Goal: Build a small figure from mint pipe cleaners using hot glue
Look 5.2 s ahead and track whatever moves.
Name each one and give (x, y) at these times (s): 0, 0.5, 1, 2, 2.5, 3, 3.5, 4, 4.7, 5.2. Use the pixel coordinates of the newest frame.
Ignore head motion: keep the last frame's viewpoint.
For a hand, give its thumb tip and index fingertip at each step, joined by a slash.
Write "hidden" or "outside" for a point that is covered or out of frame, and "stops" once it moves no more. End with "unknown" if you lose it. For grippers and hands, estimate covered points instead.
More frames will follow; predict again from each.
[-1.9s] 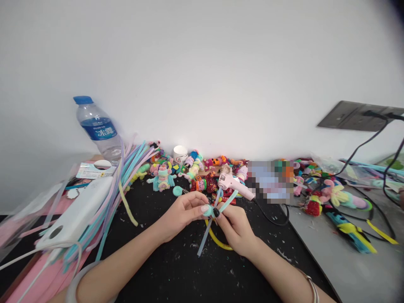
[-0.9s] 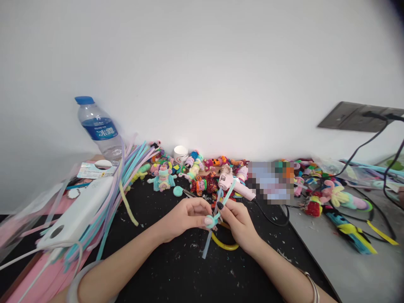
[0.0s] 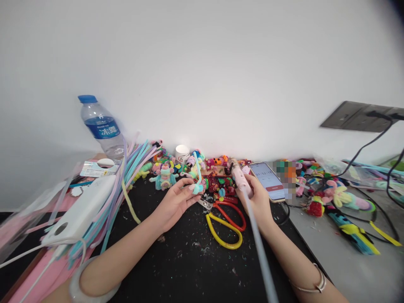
mint pipe cleaner coil with tail: (198, 188) (197, 188) (197, 190) (197, 186) (196, 186) (195, 185) (197, 188) (204, 199) (207, 202) (204, 196)
pink hot glue gun: (241, 179) (238, 197) (237, 197) (235, 198) (236, 198) (236, 200) (234, 181) stops
left hand: (194, 186)/(193, 183) (195, 186)/(194, 183) (196, 188)/(195, 184) (193, 186)/(194, 181) (192, 185)/(192, 180) (191, 183)/(191, 181) (196, 187)/(195, 185) (205, 200)/(206, 196) (207, 203)/(208, 199) (202, 192)/(202, 192)
right hand: (239, 188)/(239, 177) (227, 202)/(223, 199) (226, 203)/(222, 201) (225, 205)/(217, 197) (224, 203)/(218, 197) (226, 205)/(221, 201) (235, 192)/(236, 177) (232, 198)/(232, 180) (223, 204)/(220, 206) (219, 211)/(211, 206)

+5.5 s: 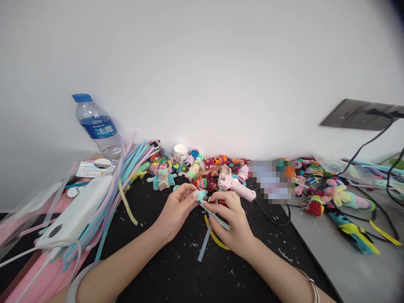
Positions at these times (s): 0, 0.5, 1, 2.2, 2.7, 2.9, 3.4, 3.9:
mint pipe cleaner coil with tail: (201, 195) (201, 196) (199, 199) (201, 199) (200, 195) (202, 196) (201, 204) (201, 198)
left hand: (199, 192)/(198, 191) (202, 197)/(199, 192) (201, 205)/(197, 196) (201, 196)/(199, 194) (199, 194)/(197, 191) (202, 198)/(199, 192) (201, 205)/(204, 198) (201, 198)/(199, 191)
right hand: (212, 213)/(203, 206) (215, 208)/(213, 208) (214, 207)/(213, 209) (207, 211)/(203, 214) (211, 209)/(207, 210) (216, 203)/(213, 206) (219, 203)/(214, 204) (215, 210)/(206, 209)

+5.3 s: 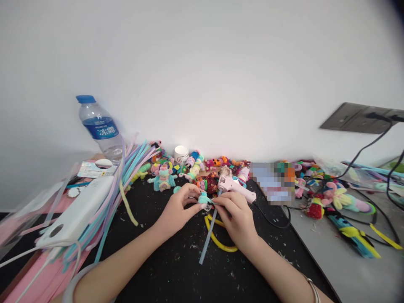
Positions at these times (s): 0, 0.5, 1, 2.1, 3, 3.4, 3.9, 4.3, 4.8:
mint pipe cleaner coil with tail: (203, 199) (202, 200) (202, 199) (205, 201) (211, 218) (198, 190) stops
pink hot glue gun: (230, 183) (230, 183) (230, 183) (230, 183) (230, 183) (228, 183) (237, 183) (234, 197) (235, 197)
left hand: (204, 204)/(202, 194) (201, 205)/(205, 199) (203, 200)/(201, 195) (201, 195)/(202, 194) (208, 211)/(209, 209) (193, 189)/(194, 185) stops
right hand: (217, 204)/(213, 203) (219, 204)/(217, 203) (220, 203)/(214, 204) (220, 207)/(215, 206) (227, 202)/(225, 206) (233, 196)/(236, 179) (236, 191)/(235, 182) (223, 203)/(219, 197) (224, 203)/(218, 195)

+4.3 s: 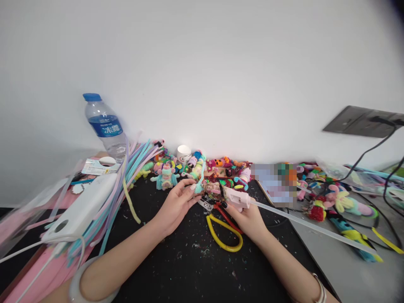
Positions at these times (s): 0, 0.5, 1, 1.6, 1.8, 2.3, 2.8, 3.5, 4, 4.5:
mint pipe cleaner coil with tail: (198, 188) (199, 189) (198, 186) (198, 186) (197, 185) (197, 186) (211, 207) (204, 195) stops
pink hot glue gun: (237, 198) (238, 197) (238, 197) (235, 199) (234, 201) (231, 186) (228, 188) stops
left hand: (194, 186)/(195, 184) (196, 186)/(196, 184) (194, 185)/(194, 183) (194, 185)/(194, 181) (191, 183)/(192, 180) (193, 185)/(193, 182) (211, 208)/(212, 203) (200, 191)/(202, 189) (201, 191)/(202, 190) (203, 193)/(205, 192)
right hand: (226, 203)/(222, 197) (226, 203)/(221, 195) (227, 203)/(221, 195) (224, 205)/(219, 199) (224, 205)/(223, 208) (232, 196)/(233, 182) (234, 202)/(233, 184) (224, 204)/(217, 200) (214, 213)/(206, 207) (216, 207)/(210, 206)

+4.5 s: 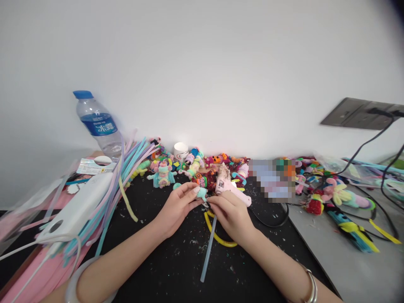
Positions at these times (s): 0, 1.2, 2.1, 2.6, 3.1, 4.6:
mint pipe cleaner coil with tail: (201, 193) (202, 196) (202, 194) (209, 207) (204, 196) (198, 187)
left hand: (199, 189)/(201, 188) (201, 191)/(201, 190) (201, 190)/(202, 190) (211, 214)/(210, 203) (205, 199)/(202, 194) (194, 187)/(194, 182)
right hand: (213, 203)/(207, 202) (214, 204)/(209, 206) (215, 202)/(212, 200) (224, 197)/(220, 194) (222, 198)/(221, 201) (233, 193)/(234, 176)

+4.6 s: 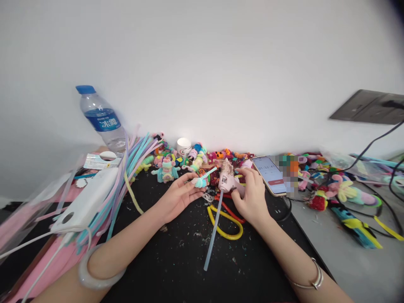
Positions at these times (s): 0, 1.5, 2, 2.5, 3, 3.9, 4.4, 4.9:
pink hot glue gun: (229, 181) (240, 190) stops
left hand: (197, 182)/(198, 177) (200, 184)/(198, 168) (199, 183)/(198, 167) (198, 182)/(198, 167) (197, 181)/(198, 165) stops
right hand: (236, 189)/(237, 172) (228, 194)/(224, 191) (230, 194)/(224, 189) (231, 194)/(227, 193) (231, 193)/(228, 194) (230, 193)/(226, 192) stops

